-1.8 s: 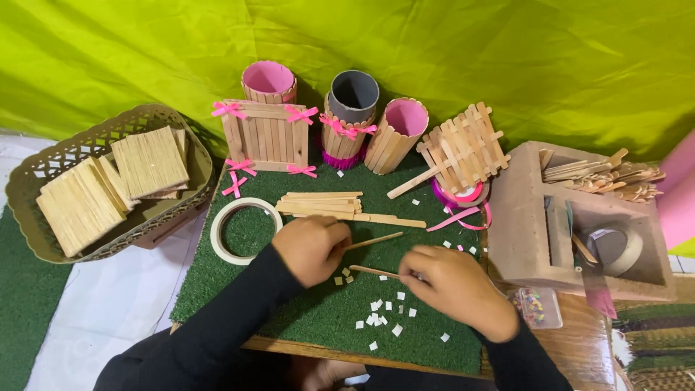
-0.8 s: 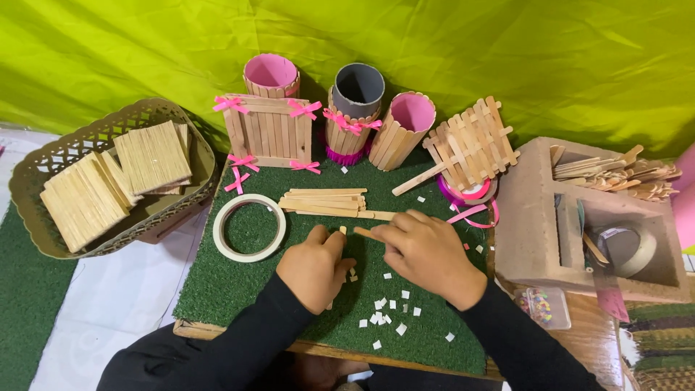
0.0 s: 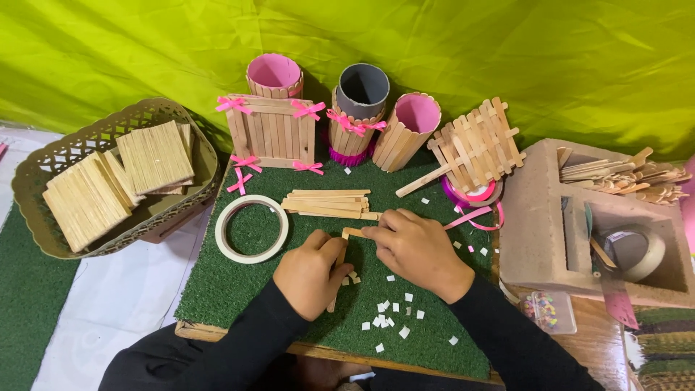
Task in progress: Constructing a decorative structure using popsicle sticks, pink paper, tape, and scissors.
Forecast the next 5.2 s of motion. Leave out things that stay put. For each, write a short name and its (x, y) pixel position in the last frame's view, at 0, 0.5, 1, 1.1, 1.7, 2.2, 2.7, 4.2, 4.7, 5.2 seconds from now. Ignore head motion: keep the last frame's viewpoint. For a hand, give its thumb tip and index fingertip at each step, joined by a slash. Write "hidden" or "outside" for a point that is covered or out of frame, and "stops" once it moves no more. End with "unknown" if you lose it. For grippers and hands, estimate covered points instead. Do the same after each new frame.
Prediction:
white tape roll: (252, 229) (252, 229) (252, 229) (252, 229) (254, 224) (248, 223) (249, 224) (235, 227) (232, 230) (316, 244)
wooden popsicle stick: (338, 272) (336, 273) (336, 272) (336, 271) (337, 269) (337, 269) (337, 269) (323, 274) (302, 275) (325, 285)
darker wooden popsicle stick: (375, 236) (378, 237) (378, 237) (378, 237) (378, 237) (378, 237) (365, 235) (400, 239) stops
pale wooden popsicle stick: (375, 216) (406, 222) (389, 220) (386, 220) (399, 216) (413, 216) stops
pale wooden popsicle stick: (328, 213) (328, 213) (328, 213) (328, 213) (328, 213) (327, 215) (310, 226) stops
left hand: (342, 270)/(342, 250) (346, 248)/(347, 239) (348, 247)/(348, 235) (345, 248)/(343, 231) (292, 247)/(283, 227) (294, 217)/(292, 211) (270, 250)/(258, 235) (252, 247)/(246, 222) (251, 255)/(245, 228) (330, 274)/(338, 251)
right hand: (383, 243)/(365, 230) (420, 226)/(418, 222) (416, 235)/(421, 238) (416, 228)/(416, 223) (409, 233)/(407, 229) (372, 258)/(350, 258) (379, 246)/(366, 235) (341, 259)/(337, 255) (327, 265)/(326, 259) (366, 261)/(359, 238)

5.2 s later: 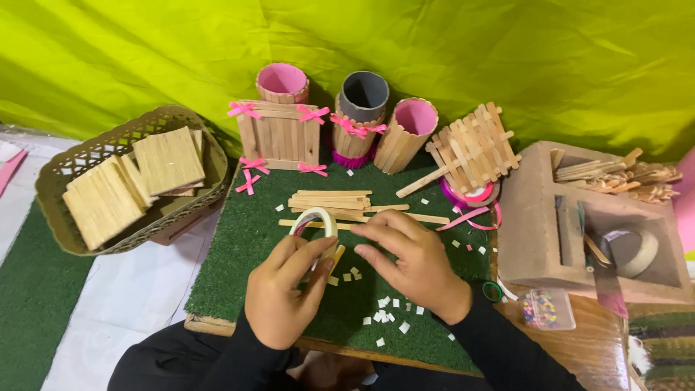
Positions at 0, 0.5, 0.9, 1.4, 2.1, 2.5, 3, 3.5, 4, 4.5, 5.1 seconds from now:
white tape roll: (313, 236) (312, 224) (309, 233) (331, 239) (334, 229) (336, 231) (332, 229) (277, 225) (258, 232) stops
black and green scissors: (482, 288) (462, 283) (461, 294) (402, 260) (387, 248) (389, 251) (390, 254) (380, 260) (383, 253) (378, 258) (374, 253)
small piece of white tape: hidden hidden hidden hidden hidden hidden (336, 247) (336, 243) (341, 232) (335, 245) (338, 232)
left hand: (327, 264)/(333, 242) (314, 253)/(311, 232) (311, 248)/(308, 223) (333, 266)/(332, 236) (337, 264)/(340, 237) (339, 264)/(341, 238) (334, 264)/(338, 238) (310, 261)/(312, 235) (288, 252)/(291, 237) (327, 247)/(330, 244) (332, 230)/(334, 227)
right hand: (361, 252)/(354, 230) (469, 306)/(467, 277) (486, 320)/(475, 288) (435, 295)/(414, 243) (418, 274)/(398, 235) (419, 273)/(399, 239) (418, 275)/(399, 246) (408, 278)/(392, 248) (405, 269)/(395, 241) (403, 269)/(390, 242) (387, 273)/(387, 239)

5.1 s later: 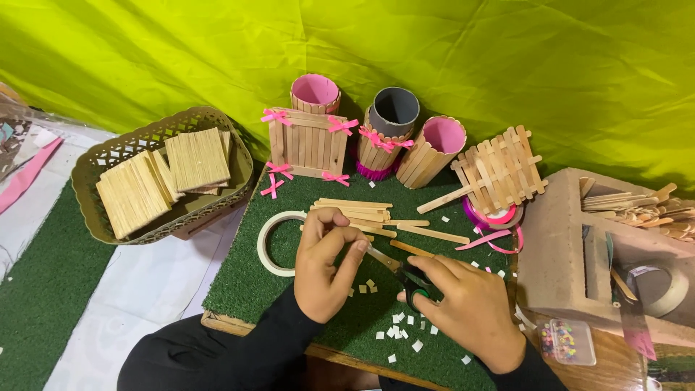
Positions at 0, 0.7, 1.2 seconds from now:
black and green scissors: (406, 274) (408, 244) (400, 242)
left hand: (362, 245)/(365, 242) (374, 263)/(392, 250) (362, 267)/(389, 250)
right hand: (412, 293)/(415, 260) (398, 253)/(412, 226) (395, 253)/(408, 227)

